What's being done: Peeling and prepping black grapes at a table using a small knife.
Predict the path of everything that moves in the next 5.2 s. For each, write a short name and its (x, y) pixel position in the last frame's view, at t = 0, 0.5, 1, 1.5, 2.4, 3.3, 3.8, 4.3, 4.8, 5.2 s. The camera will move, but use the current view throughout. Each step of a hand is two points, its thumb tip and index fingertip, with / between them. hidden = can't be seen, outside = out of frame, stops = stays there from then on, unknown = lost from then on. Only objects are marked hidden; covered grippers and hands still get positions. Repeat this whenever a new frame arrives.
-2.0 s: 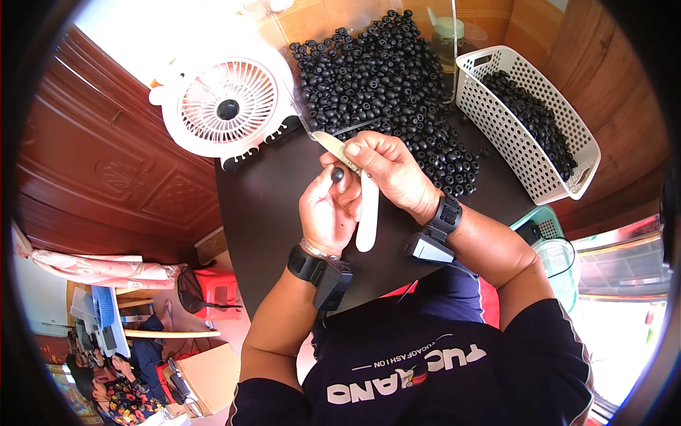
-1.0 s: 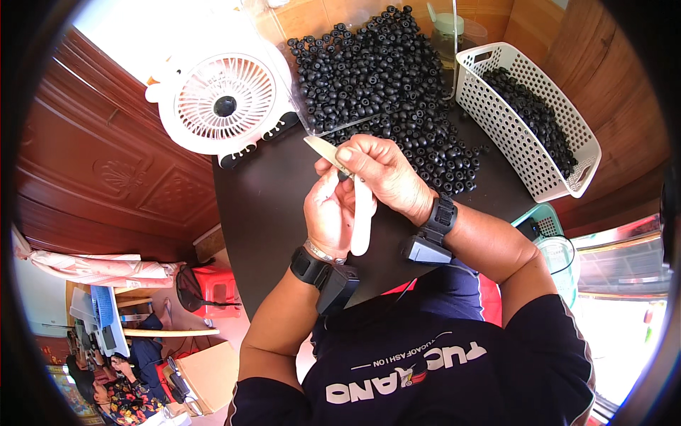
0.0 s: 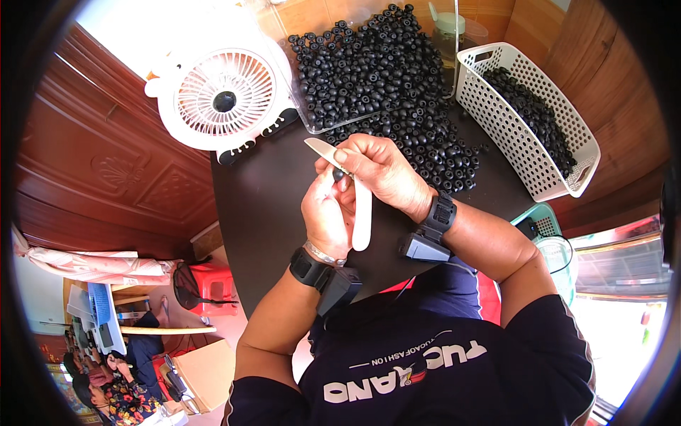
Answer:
small folding knife with white handle: (359, 180) (357, 183) (356, 184) (353, 189) (371, 143) (388, 120) (364, 157) (362, 161) (361, 169) (360, 175)
black grape: (338, 174) (338, 175) (342, 179) (318, 171) hidden hidden hidden hidden hidden hidden
black grape: hidden hidden hidden hidden hidden hidden (340, 144) (334, 148) (331, 154) (320, 157)
left hand: (323, 167)/(342, 176) (326, 168)/(344, 177) (332, 167)/(351, 174) (312, 163)/(331, 159) (516, 76)/(513, 90) (344, 158)/(329, 155) (328, 145)/(340, 135) (323, 149)/(339, 149) (315, 150)/(336, 154) (306, 152)/(324, 162)
right hand: (339, 155)/(344, 172) (338, 154)/(341, 173) (337, 153)/(341, 176) (335, 162)/(323, 168) (362, 113)/(361, 126) (388, 89)/(382, 106) (354, 126)/(345, 142) (352, 137)/(338, 143) (350, 145)/(335, 152) (347, 155)/(334, 163)

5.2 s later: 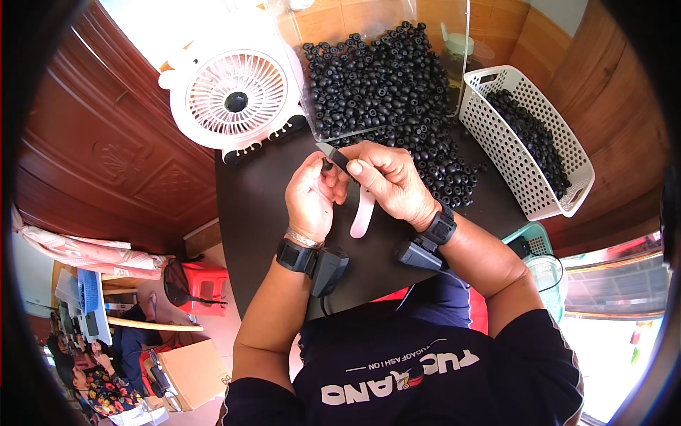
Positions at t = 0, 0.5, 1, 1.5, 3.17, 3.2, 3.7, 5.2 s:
small folding knife with white handle: (365, 185) (377, 174) (368, 181) (366, 186) (367, 178) (368, 176) (385, 141) (395, 131)
black grape: (327, 165) (329, 167) (342, 173) (342, 176) (349, 172) (348, 172) (341, 111) hidden
left hand: (313, 159)/(329, 170) (314, 158)/(331, 171) (324, 166)/(344, 175) (326, 165)/(346, 175) (333, 165)/(352, 173) (332, 165)/(351, 174) (329, 101)/(347, 115) (337, 167)/(334, 160)
right hand: (354, 165)/(341, 172) (368, 147)/(356, 162) (357, 150)/(339, 159) (355, 152)/(335, 161) (357, 149)/(344, 162) (361, 146)/(346, 160) (391, 114)/(380, 127) (397, 105)/(387, 116)

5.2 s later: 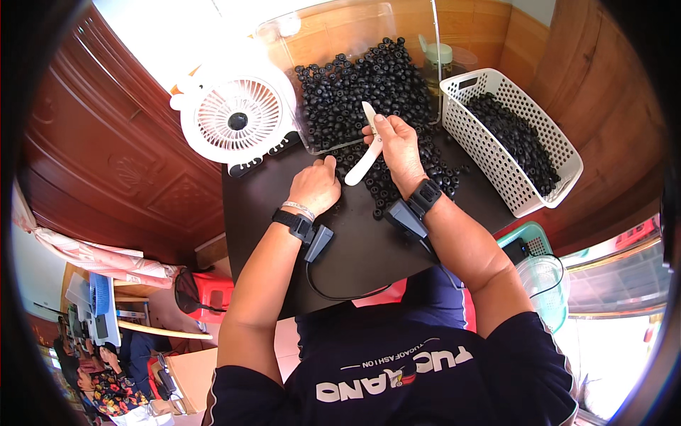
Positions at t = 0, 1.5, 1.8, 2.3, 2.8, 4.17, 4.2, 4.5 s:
small folding knife with white handle: (378, 141) (344, 183) (341, 186) (346, 183) (346, 188) (350, 181) (350, 180) (341, 191)
black grape: hidden (322, 168) (315, 171) (325, 176) (328, 181) (333, 179) (331, 178) (315, 177)
left hand: (330, 176)/(327, 171) (311, 162)/(327, 175) (303, 162)/(318, 175) (311, 165)/(322, 187) (314, 168)/(327, 186) (320, 172)/(335, 181) (318, 172)/(332, 181) (307, 170)/(330, 161)
right hand: (377, 117)/(370, 128) (334, 161)/(322, 163) (332, 167)/(320, 170) (337, 154)/(319, 164) (335, 161)/(320, 172) (339, 156)/(329, 170) (341, 153)/(329, 168) (329, 171)/(319, 175)

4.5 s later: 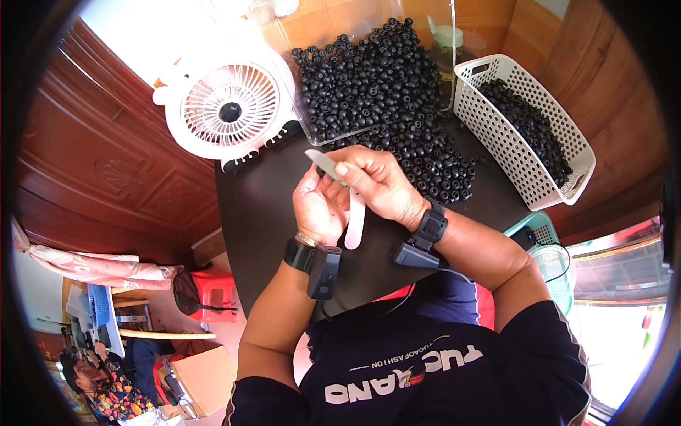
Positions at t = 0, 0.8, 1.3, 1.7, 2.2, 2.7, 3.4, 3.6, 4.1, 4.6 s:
small folding knife with white handle: (353, 190) (358, 187) (364, 184) (364, 185) (363, 184) (364, 184) (364, 183) (363, 185) (365, 178) (390, 131)
black grape: (320, 173) (320, 171) (339, 180) (339, 181) (343, 181) (341, 180) (341, 180) (341, 180) (347, 178) (390, 104)
left hand: (310, 164)/(337, 154) (311, 160)/(323, 177) (327, 163)/(336, 187) (329, 167)/(336, 190) (335, 165)/(343, 185) (333, 166)/(338, 189) (335, 167)/(338, 191) (334, 168)/(339, 190) (337, 167)/(356, 181) (376, 86)/(383, 116)
right hand: (339, 167)/(328, 172) (346, 159)/(335, 171) (347, 159)/(331, 170) (345, 157)/(333, 172) (343, 159)/(332, 172) (345, 158)/(332, 169) (346, 156)/(335, 173) (344, 158)/(333, 171) (349, 150)/(341, 166) (392, 102)/(379, 115)

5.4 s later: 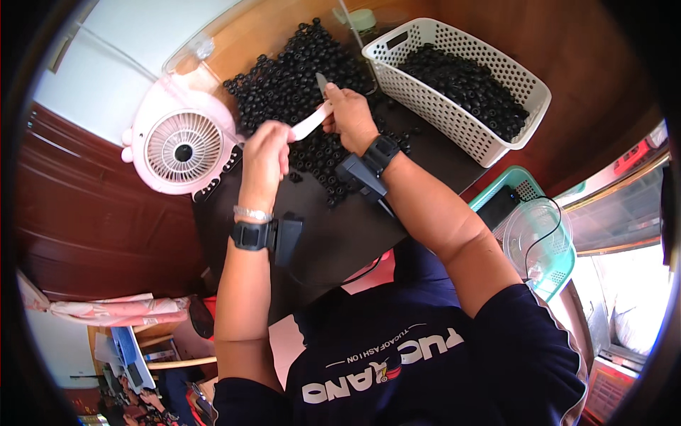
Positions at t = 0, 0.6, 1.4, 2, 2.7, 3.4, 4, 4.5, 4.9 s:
small folding knife with white handle: (326, 108) (319, 119) (287, 183) (285, 189) (281, 192) (277, 196) (272, 204) (286, 195) (285, 196)
black grape: hidden hidden (277, 180) (274, 182) (265, 185) (258, 187) (253, 188) (264, 194) (269, 193)
left hand: (282, 126)/(293, 139) (329, 199)/(319, 194) (262, 181)/(280, 170) (263, 183)/(276, 169) (254, 185)/(271, 183) (247, 185)/(267, 182) (243, 184)/(258, 187) (252, 187)/(268, 202) (256, 186)/(272, 200)
right hand: (330, 86)/(325, 101) (314, 99)/(311, 110) (271, 163)/(270, 175) (269, 167)/(270, 181) (266, 175)/(267, 185) (263, 186)/(269, 196) (259, 194)/(261, 199) (265, 169)/(257, 180) (265, 173)/(260, 185)

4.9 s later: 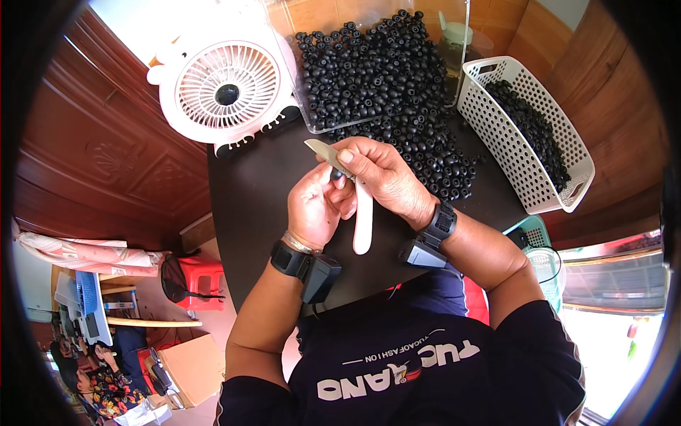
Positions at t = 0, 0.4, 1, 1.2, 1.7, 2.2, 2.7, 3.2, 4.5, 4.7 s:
small folding knife with white handle: (360, 184) (359, 184) (360, 180) (359, 184) (348, 187) (342, 200) (366, 142) (386, 97) (370, 144) (365, 153)
black grape: (336, 174) (337, 176) (335, 173) (338, 175) (312, 168) (367, 119) (441, 62) hidden hidden hidden
black grape: hidden hidden hidden hidden hidden hidden hidden hidden (323, 138) (342, 140)
left hand: (323, 161)/(337, 183) (323, 164)/(337, 183) (323, 162)/(339, 182) (321, 163)/(336, 182) (308, 161)/(326, 155) (289, 162)/(310, 157) (430, 52)/(437, 76) (400, 105)/(410, 119) (315, 137)/(326, 140) (330, 141)/(341, 136)
right hand: (348, 151)/(327, 161) (341, 155)/(326, 165) (347, 149)/(333, 167) (344, 153)/(332, 169) (333, 161)/(318, 163) (326, 176)/(318, 168) (361, 122)/(357, 124) (401, 95)/(395, 107) (364, 114)/(353, 126) (356, 124)/(349, 137)

